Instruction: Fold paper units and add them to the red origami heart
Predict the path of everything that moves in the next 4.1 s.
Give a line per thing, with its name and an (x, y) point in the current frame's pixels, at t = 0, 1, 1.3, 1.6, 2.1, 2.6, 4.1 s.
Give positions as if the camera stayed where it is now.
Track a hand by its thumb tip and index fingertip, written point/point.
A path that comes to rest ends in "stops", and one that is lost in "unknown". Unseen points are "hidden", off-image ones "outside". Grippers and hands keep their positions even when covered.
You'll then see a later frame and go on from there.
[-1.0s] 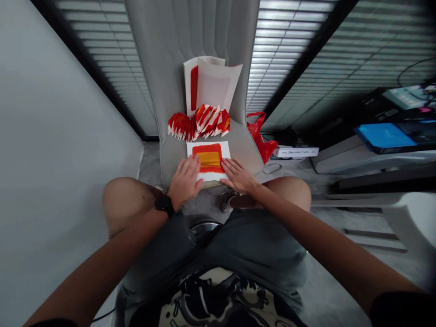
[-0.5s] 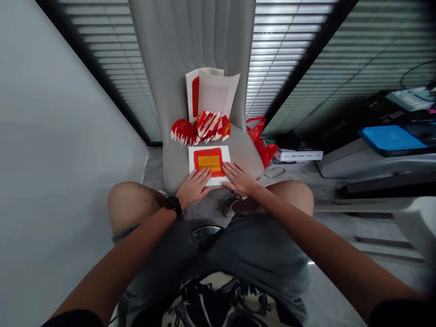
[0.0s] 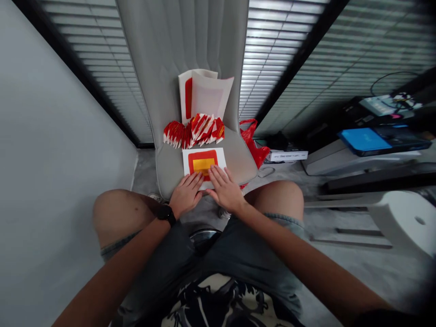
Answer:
left hand: (202, 192)/(205, 178) (197, 189)/(196, 175) (198, 182)/(196, 176) (217, 185)/(218, 174) (203, 187)/(199, 173) (202, 188)/(200, 172) (195, 197)/(196, 182)
right hand: (206, 189)/(208, 170) (216, 185)/(218, 171) (216, 182)/(217, 171) (218, 183)/(217, 172) (217, 183)/(218, 171) (217, 183)/(217, 171) (227, 196)/(223, 189)

